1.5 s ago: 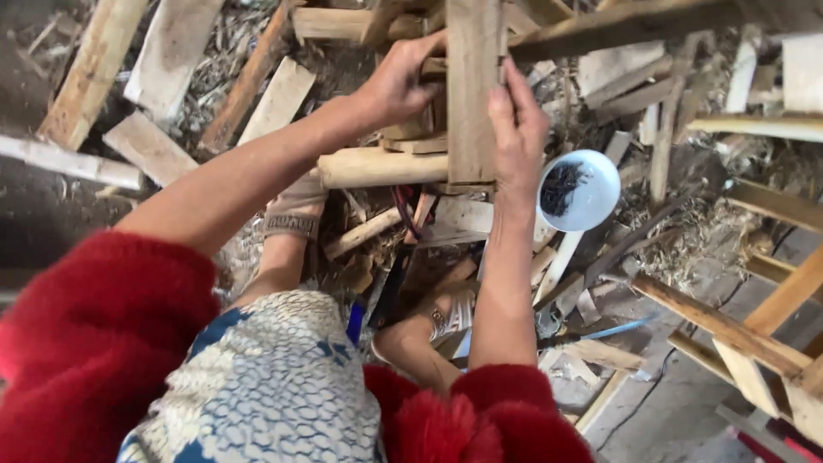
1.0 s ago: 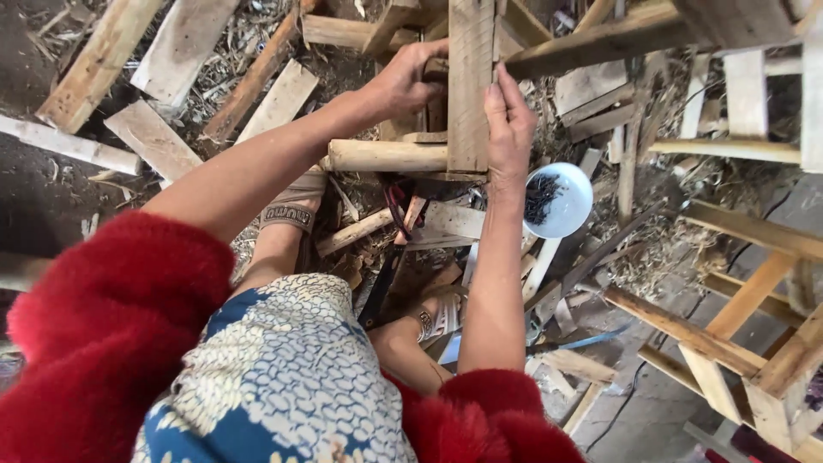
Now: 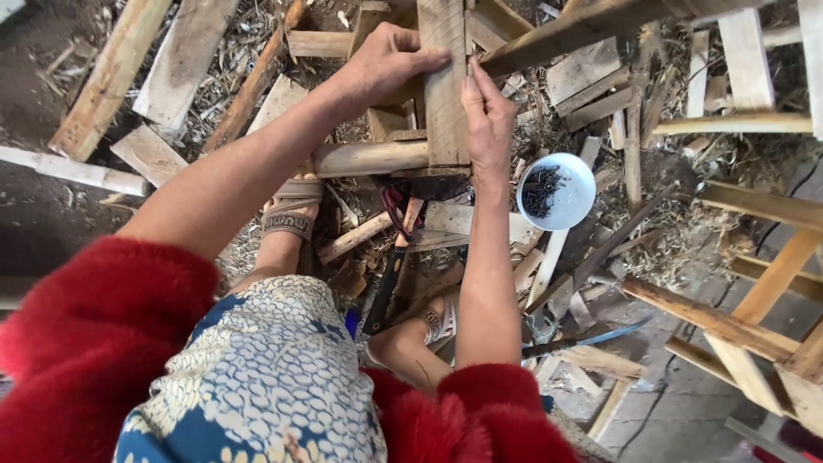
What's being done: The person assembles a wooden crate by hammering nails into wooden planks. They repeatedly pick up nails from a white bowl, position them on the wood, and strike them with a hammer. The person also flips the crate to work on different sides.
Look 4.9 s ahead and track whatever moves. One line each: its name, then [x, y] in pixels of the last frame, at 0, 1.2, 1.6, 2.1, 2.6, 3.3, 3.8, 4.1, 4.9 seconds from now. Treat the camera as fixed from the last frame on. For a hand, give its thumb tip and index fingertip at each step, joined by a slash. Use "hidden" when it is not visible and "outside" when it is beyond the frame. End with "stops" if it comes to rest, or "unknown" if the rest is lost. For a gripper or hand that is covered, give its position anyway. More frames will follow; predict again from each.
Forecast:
small wooden crate with round legs: [424, 75] [406, 87] [412, 91] [402, 95] [398, 94] [401, 96] stops
left hand: [450, 55]/[443, 72] [437, 61]/[429, 68] [427, 61]/[418, 65] [423, 60]/[409, 56] [423, 59]/[392, 42] [427, 58]/[397, 42] [423, 58]/[395, 41] [425, 58]/[393, 43] [428, 61]/[404, 47]
right hand: [463, 83]/[469, 58] [581, 216]/[581, 209] [547, 206]/[544, 203] [548, 206]/[547, 203] [557, 213]/[560, 209] [565, 212]/[564, 207] [563, 209]/[565, 203] [551, 197]/[547, 197] [563, 195]/[564, 189]

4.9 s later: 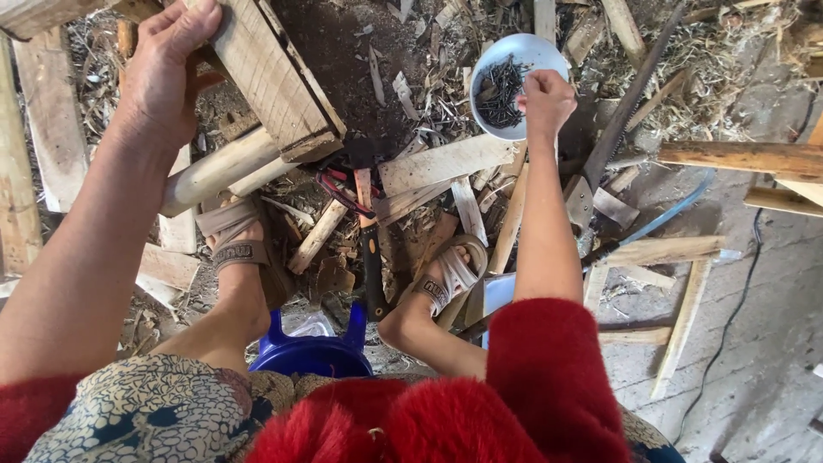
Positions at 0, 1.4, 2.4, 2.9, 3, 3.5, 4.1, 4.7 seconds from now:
small wooden crate with round legs: [231, 75] [238, 73] [243, 65] [228, 47] [227, 49] [217, 34] stops
thin metal nail: hidden hidden hidden outside outside [233, 8] [228, 6] [212, 6]
left hand: [215, 12]/[199, 9] [218, 11]/[216, 11] [220, 12]/[218, 5] outside/[230, 26] outside/[232, 29] [241, 58]/[243, 7] [246, 60]/[239, 8] [236, 42]/[241, 15]
right hand: [529, 82]/[526, 75] [504, 106]/[514, 113] [538, 84]/[538, 75] outside outside outside outside outside

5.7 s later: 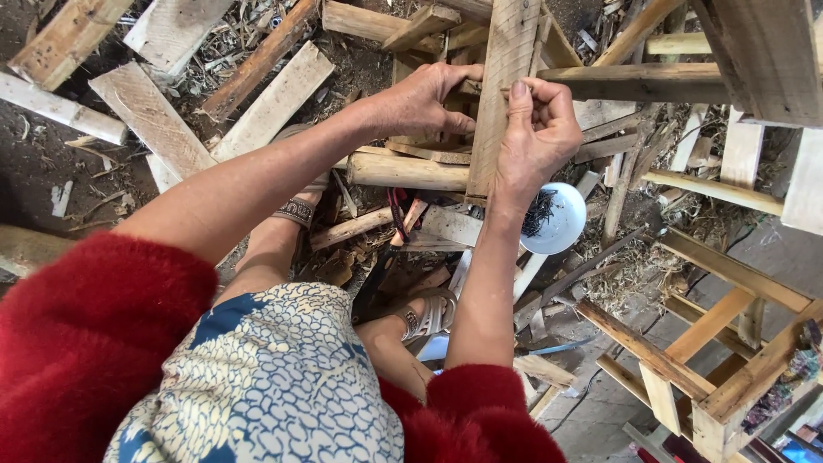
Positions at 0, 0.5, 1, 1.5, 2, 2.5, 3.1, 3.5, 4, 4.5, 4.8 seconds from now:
small wooden crate with round legs: [473, 96] [483, 82] [489, 83] [479, 86] [419, 104] [415, 93] [416, 95] [430, 100] [425, 99] stops
thin metal nail: [507, 89] [486, 87] [469, 92] [490, 100] hidden hidden hidden hidden hidden hidden hidden
left hand: [479, 137]/[505, 91] [458, 120]/[500, 71] [442, 111]/[492, 59] [429, 111]/[486, 66] [433, 111]/[455, 95] [444, 107]/[458, 82] [450, 108]/[465, 85] [471, 115]/[486, 99] [465, 114]/[479, 94] [460, 108]/[475, 85] [456, 108]/[476, 84]
right hand: [517, 83]/[520, 84] [487, 85]/[493, 76] [472, 98]/[473, 99] [509, 108]/[511, 114] [566, 209]/[568, 213] [541, 223]/[536, 224] [540, 226]/[542, 230] [563, 229]/[563, 230] [520, 220]/[539, 222] [535, 225]/[531, 230] [527, 230]/[527, 232]

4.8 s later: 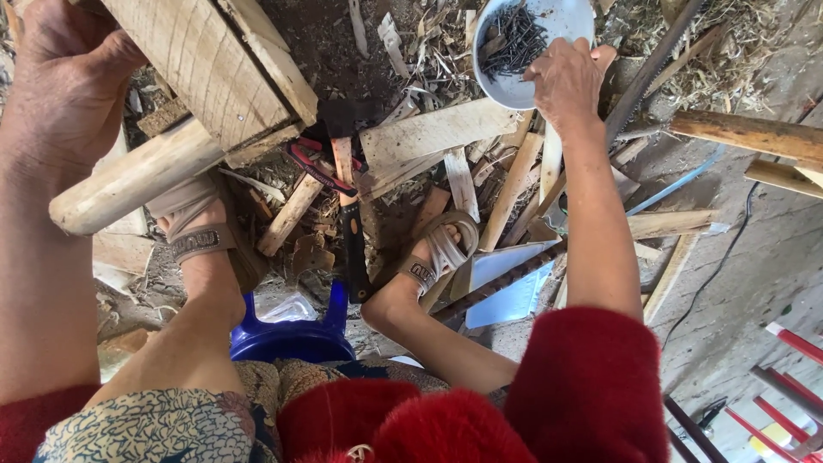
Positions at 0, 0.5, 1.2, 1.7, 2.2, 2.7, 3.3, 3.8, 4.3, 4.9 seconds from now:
small wooden crate with round legs: [157, 49] [199, 36] [200, 3] stops
claw hammer with orange and black handle: [348, 199] [348, 199] [348, 199] [348, 199] [348, 199] [348, 199] [348, 199] [348, 199] [353, 204] [394, 223]
thin metal nail: hidden hidden [63, 4] outside outside outside outside hidden hidden hidden
left hand: [163, 35]/outside [160, 45]/outside [111, 50]/outside [105, 39]/outside [91, 21]/outside outside outside unknown
right hand: [530, 78]/[530, 79] [559, 56]/[554, 55] outside outside outside outside outside [422, 145]/[425, 147] [349, 216]/[356, 210] [401, 235]/[408, 215]

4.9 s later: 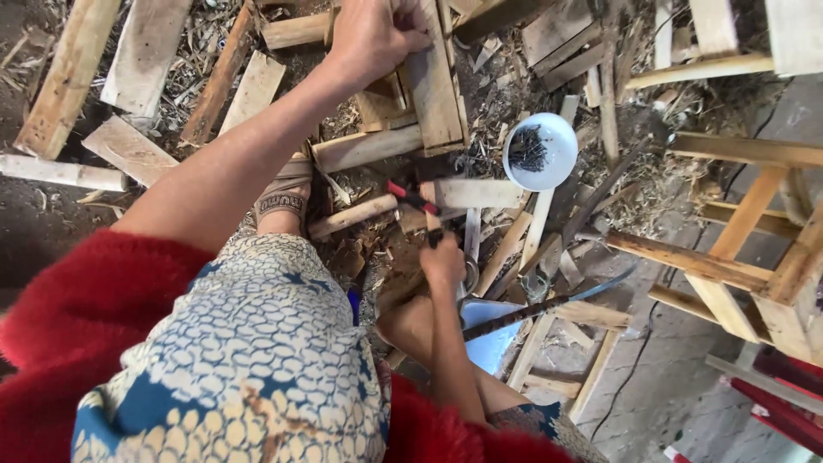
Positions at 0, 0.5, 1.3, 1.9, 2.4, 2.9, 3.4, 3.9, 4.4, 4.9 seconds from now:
claw hammer with orange and black handle: [436, 238] [454, 264] [484, 241] [465, 150] [468, 160] [466, 168] [464, 174] [464, 173] [466, 178] [466, 180]
left hand: [430, 43]/[420, 39] [427, 29]/[418, 28] [425, 46]/[421, 45] [426, 46]/[411, 53] [422, 53]/[409, 56] [396, 78]/[398, 38] [410, 46]/[393, 44] [408, 50]/[385, 43] [417, 46]/[421, 46] [398, 59]/[405, 31]
right hand: [435, 252]/[440, 240] [439, 267]/[441, 275] [456, 255]/[456, 264] [452, 167]/[463, 158] [452, 182]/[455, 169] [453, 188]/[457, 178] [453, 188]/[452, 183] [450, 192]/[456, 184] [449, 193]/[453, 193] [448, 194]/[451, 195]

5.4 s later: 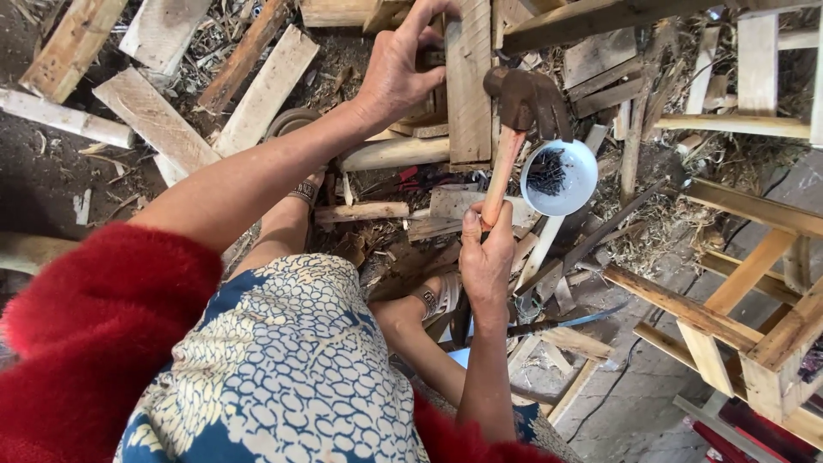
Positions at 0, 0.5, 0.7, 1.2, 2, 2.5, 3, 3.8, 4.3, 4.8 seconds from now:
small wooden crate with round legs: [444, 64] [440, 62] [437, 64] [443, 63] [443, 64] [444, 61] [442, 65] [447, 66] [445, 67] [441, 107]
claw hammer with orange and black handle: [495, 201] [487, 170] [490, 157] [510, 160] [537, 196] [491, 205] [531, 204] [456, 210] stops
left hand: [447, 64]/[455, 15] [436, 65]/[450, 16] [434, 65]/[449, 13] [434, 66]/[451, 11] [440, 70]/[452, 15] [432, 72]/[458, 16] [428, 72]/[468, 70] [431, 72]/[439, 32] [432, 79]/[464, 46] [451, 71]/[439, 93]
right hand: [471, 211]/[474, 212] [492, 195]/[492, 193] [498, 195]/[496, 192] [509, 199]/[506, 193] [501, 209]/[498, 205] [473, 206]/[476, 203] [506, 196]/[501, 201] [488, 168]/[493, 167] [472, 149]/[500, 130] [544, 174]/[511, 142]

